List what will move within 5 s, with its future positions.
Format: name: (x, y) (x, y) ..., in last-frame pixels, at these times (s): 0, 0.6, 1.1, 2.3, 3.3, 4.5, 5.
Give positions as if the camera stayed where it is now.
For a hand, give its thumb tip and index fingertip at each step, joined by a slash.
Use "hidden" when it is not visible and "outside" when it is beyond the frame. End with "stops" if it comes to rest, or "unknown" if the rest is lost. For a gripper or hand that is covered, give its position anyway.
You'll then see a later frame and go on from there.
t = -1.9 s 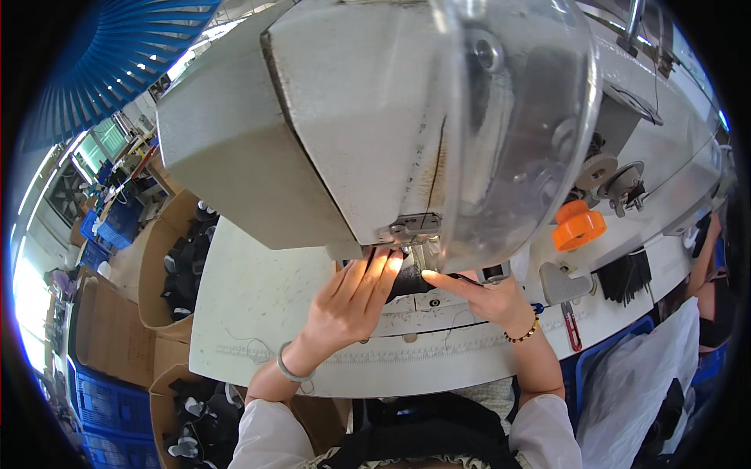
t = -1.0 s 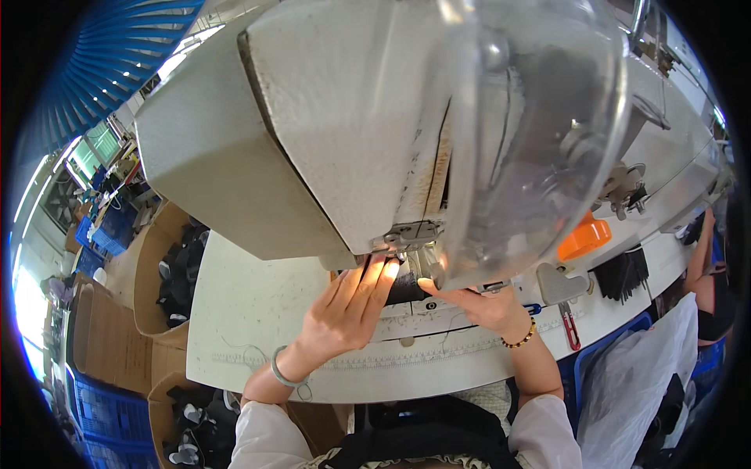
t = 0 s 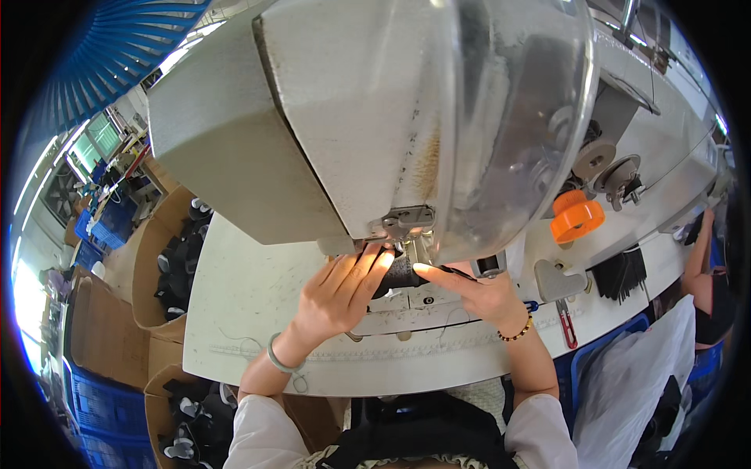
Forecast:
black shoe upper: (401, 273) (396, 275) (401, 276) (394, 269) (398, 258) (377, 269) (378, 269)
left hand: (364, 272)/(382, 251) (365, 267)/(385, 262) (375, 272)/(387, 264) (373, 269)/(385, 261) (344, 272)/(376, 257) (355, 261)/(370, 254) (350, 255)/(366, 250)
right hand: (444, 287)/(438, 280) (455, 277)/(449, 273) (453, 277)/(448, 275) (456, 276)/(443, 268) (458, 266)/(440, 253) (455, 264)/(439, 246) (453, 256)/(440, 242)

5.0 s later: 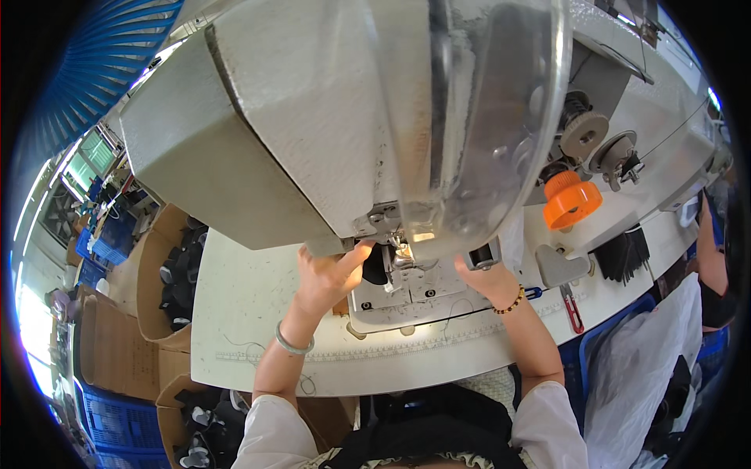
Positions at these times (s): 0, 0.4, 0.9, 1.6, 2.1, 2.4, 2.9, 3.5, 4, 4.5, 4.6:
black shoe upper: (375, 265) (371, 257) (372, 242) (387, 249) (402, 255) (406, 266) (410, 275) stops
left hand: (347, 253)/(362, 247) (348, 234)/(351, 219) (358, 223)/(357, 209) (358, 240)/(362, 234) (368, 265)/(380, 252) (372, 270)/(385, 266) (373, 278)/(387, 273) (373, 278)/(387, 273) (377, 278)/(388, 275) stops
right hand: (451, 247)/(437, 234) (438, 221)/(456, 195) (418, 187)/(422, 188) (432, 221)/(433, 215) (452, 237)/(443, 225) (454, 244)/(448, 234) (457, 250)/(453, 244) (456, 247)/(453, 243) (454, 249)/(448, 242) stops

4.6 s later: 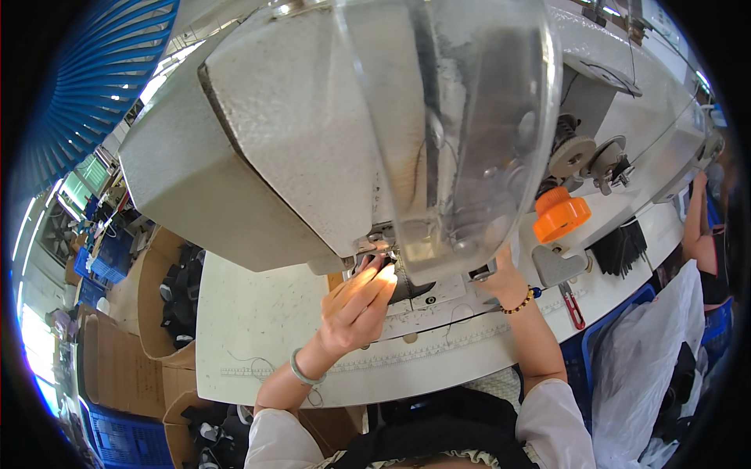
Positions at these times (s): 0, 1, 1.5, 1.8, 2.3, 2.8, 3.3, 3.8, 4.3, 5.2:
black shoe upper: (410, 286) (399, 279) (397, 279) (398, 277) (382, 269) (372, 265) (371, 265) (365, 260) (375, 259) hidden
left hand: (376, 294)/(392, 282) (370, 281)/(385, 274) (371, 283)/(386, 277) (369, 280)/(384, 274) (375, 279)/(384, 272) (369, 271)/(383, 265) (367, 271)/(383, 267) (364, 264)/(375, 259) (367, 258)/(370, 255) (361, 258)/(367, 258)
right hand: (452, 251)/(443, 246) (453, 258)/(445, 250) (453, 253)/(443, 248) (453, 252)/(444, 246) (451, 256)/(447, 252) (446, 253)/(446, 246) (442, 265)/(433, 253) (439, 257)/(431, 243) (437, 265)/(425, 246) (427, 259)/(427, 247)

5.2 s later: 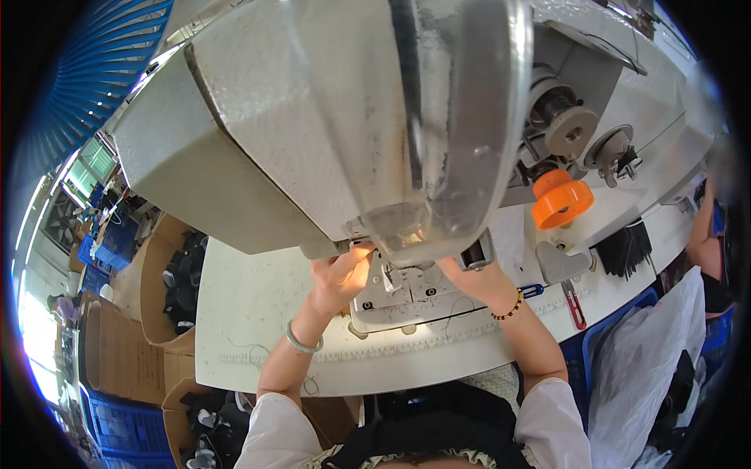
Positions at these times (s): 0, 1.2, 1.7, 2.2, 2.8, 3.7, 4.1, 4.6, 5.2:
blue-handled thread snips: (528, 291) (502, 298) (464, 304) (392, 321) (394, 316) (391, 312) (398, 300) (339, 335) (325, 334)
left hand: (363, 246)/(368, 247) (333, 309)/(337, 301) (360, 311)/(366, 299) (363, 312)/(370, 297) (367, 311)/(373, 297) (363, 306)/(366, 298) (362, 307)/(364, 300) (311, 309)/(325, 291) (327, 332)/(330, 325)
right hand: (429, 250)/(429, 238) (506, 304)/(508, 293) (475, 306)/(466, 294) (401, 322)/(396, 295) (411, 322)/(406, 297) (404, 316)/(405, 297) (408, 300)/(411, 280) (357, 338)/(364, 317) (357, 337)/(347, 307)

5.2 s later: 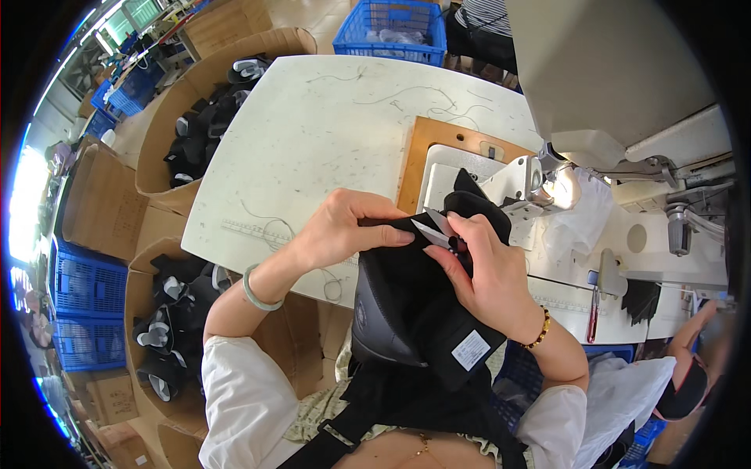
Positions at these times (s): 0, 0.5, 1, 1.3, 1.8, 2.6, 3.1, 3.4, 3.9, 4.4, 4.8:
black shoe upper: (422, 293) (429, 291) (441, 290) (437, 288) (442, 293) (438, 289) (381, 268) (401, 270) (408, 270) (383, 189) (353, 152)
blue-handled thread snips: (447, 240) (453, 235) (486, 218) (485, 221) (463, 226) (544, 255) (520, 219) (485, 215) (486, 206) (414, 340) (412, 271)
left hand: (402, 235)/(404, 227) (408, 237)/(398, 235) (408, 235)/(399, 236) (404, 221)/(405, 226) (417, 233)/(413, 230) (397, 221)/(398, 221) (334, 193)/(343, 193) (338, 205)/(341, 196) (331, 223)/(330, 214) (302, 179)/(326, 119) (286, 171)/(305, 123)
right hand: (436, 255)/(451, 216) (443, 247)/(456, 220) (464, 227)/(481, 204) (462, 233)/(479, 204) (444, 239)/(459, 219) (488, 248)/(520, 227) (488, 213)/(471, 209) (437, 227)/(451, 216) (451, 210)/(452, 211) (415, 272)/(406, 268) (413, 239)/(391, 227)

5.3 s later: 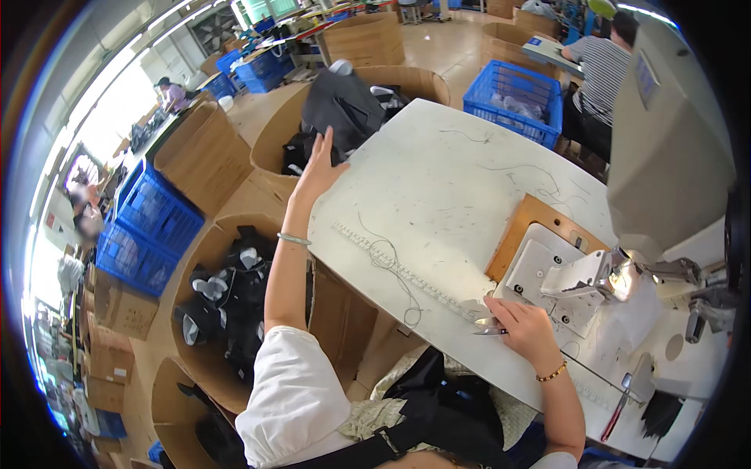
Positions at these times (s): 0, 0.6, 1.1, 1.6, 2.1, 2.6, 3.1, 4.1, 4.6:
blue-handled thread snips: (499, 328) (498, 325) (526, 352) (589, 387) (600, 389) stops
black shoe upper: hidden hidden hidden (267, 270) (358, 173) (475, 247) (457, 250) (514, 200) (497, 232)
left hand: (340, 156)/(332, 123) (280, 329)/(271, 324) (297, 260)/(287, 239) (245, 264)/(245, 271) (312, 243)/(330, 216) (375, 280)/(414, 268) (353, 231)/(374, 233) (491, 256)/(479, 201) (471, 192)/(470, 159)
right hand: (499, 321)/(488, 301) (511, 321)/(488, 300) (527, 355)/(523, 331) (577, 389)/(599, 373) (491, 327)/(499, 299) (530, 278)/(545, 239) (500, 286)/(519, 236) (544, 208)/(543, 221) (529, 268)/(548, 237)

